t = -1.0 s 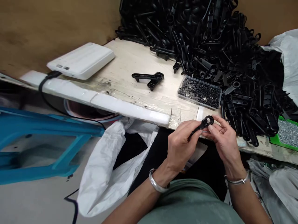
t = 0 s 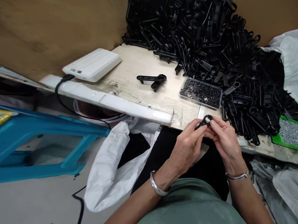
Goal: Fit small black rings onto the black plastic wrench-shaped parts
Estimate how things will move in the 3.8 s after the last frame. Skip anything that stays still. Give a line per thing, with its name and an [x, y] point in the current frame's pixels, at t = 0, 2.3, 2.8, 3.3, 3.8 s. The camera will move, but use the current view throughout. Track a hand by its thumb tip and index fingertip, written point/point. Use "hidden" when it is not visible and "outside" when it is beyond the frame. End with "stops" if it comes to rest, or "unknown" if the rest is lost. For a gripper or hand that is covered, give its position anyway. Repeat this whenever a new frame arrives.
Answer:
black plastic wrench-shaped part: [151, 78] [192, 108] [195, 116] stops
left hand: [202, 132]/[210, 127] [177, 106]/[186, 102] [186, 96]/[187, 101] [192, 94]/[194, 100] [192, 92]/[193, 99]

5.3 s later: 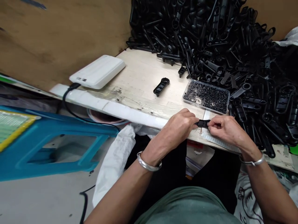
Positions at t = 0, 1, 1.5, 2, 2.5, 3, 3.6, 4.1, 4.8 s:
left hand: [197, 126]/[196, 126] [198, 95]/[197, 103] [196, 95]/[197, 102] [193, 93]/[200, 95] [195, 94]/[202, 95] [196, 94]/[198, 99] [196, 95]/[201, 99] [211, 106]/[205, 104] [218, 127]/[209, 122]
right hand: [212, 128]/[210, 133] [218, 126]/[213, 125] [219, 125]/[214, 124] [219, 121]/[213, 120] [218, 114]/[217, 114] [218, 119]/[217, 117] [218, 121]/[217, 119] [223, 120]/[222, 116] [217, 129]/[218, 123]

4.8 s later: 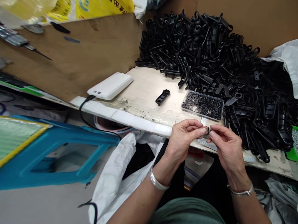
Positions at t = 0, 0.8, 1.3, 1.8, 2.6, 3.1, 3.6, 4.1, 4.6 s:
left hand: [209, 130]/[202, 127] [210, 132]/[204, 128] [209, 134]/[205, 131] [208, 137]/[207, 136] [191, 131]/[199, 123] [195, 135]/[200, 135] [195, 136]/[200, 134] [196, 136]/[202, 137] [197, 138]/[202, 140]
right hand: [209, 133]/[210, 128] [209, 133]/[211, 128] [211, 134]/[209, 133] [210, 136]/[206, 136] [214, 136]/[213, 138] [213, 136]/[210, 138] [207, 135]/[206, 140] stops

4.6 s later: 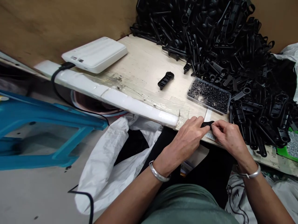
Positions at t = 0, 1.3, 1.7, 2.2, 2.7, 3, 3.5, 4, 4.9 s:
black plastic wrench-shaped part: [206, 124] [204, 124] [205, 124] [210, 118] [203, 114] [205, 115] [204, 115] [202, 112] [206, 119]
left hand: [203, 130]/[207, 132] [199, 129]/[205, 133] [201, 128]/[207, 132] [207, 128]/[210, 128] [201, 119]/[200, 120] [208, 121]/[208, 121] [215, 127]/[218, 128] [203, 119]/[207, 120] [201, 125]/[206, 130]
right hand: [213, 127]/[212, 133] [212, 125]/[214, 132] [211, 125]/[210, 132] [220, 124]/[218, 123] [212, 127]/[208, 124] [211, 125]/[207, 126] [214, 124]/[214, 133] [218, 102]/[213, 104] [210, 100]/[208, 103]

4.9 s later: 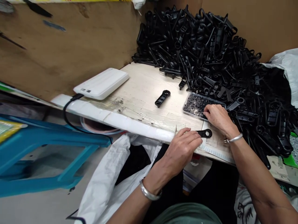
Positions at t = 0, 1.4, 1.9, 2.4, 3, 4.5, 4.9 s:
black plastic wrench-shaped part: [201, 133] [201, 136] [201, 136] [202, 135] [207, 142] stops
left hand: [196, 140]/[202, 144] [209, 146]/[212, 145] [210, 150]/[214, 148] [197, 137]/[201, 132] [201, 146]/[206, 144] [203, 152]/[209, 148] [201, 151]/[207, 148]
right hand: [205, 112]/[204, 114] [212, 146]/[211, 148] [215, 148]/[211, 152] [219, 147]/[217, 149] [216, 143]/[213, 145] [213, 142]/[213, 148] [213, 143]/[213, 148]

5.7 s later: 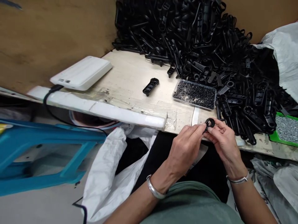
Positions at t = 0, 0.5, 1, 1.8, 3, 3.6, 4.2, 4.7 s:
black plastic wrench-shaped part: [207, 125] [204, 124] [239, 94] hidden hidden hidden hidden hidden
black plastic wrench-shaped part: [151, 86] [151, 86] [151, 86] [166, 95] [192, 118] [195, 122] [196, 122] [192, 119]
left hand: [201, 134]/[208, 126] [200, 133]/[204, 126] [159, 96]/[157, 86] [156, 98]/[161, 93] [186, 121]/[188, 124] [189, 123]/[192, 125] [190, 122]/[191, 126] [184, 106]/[185, 110]
right hand: [207, 127]/[209, 119] [202, 126]/[203, 118] [241, 95]/[239, 80] unknown

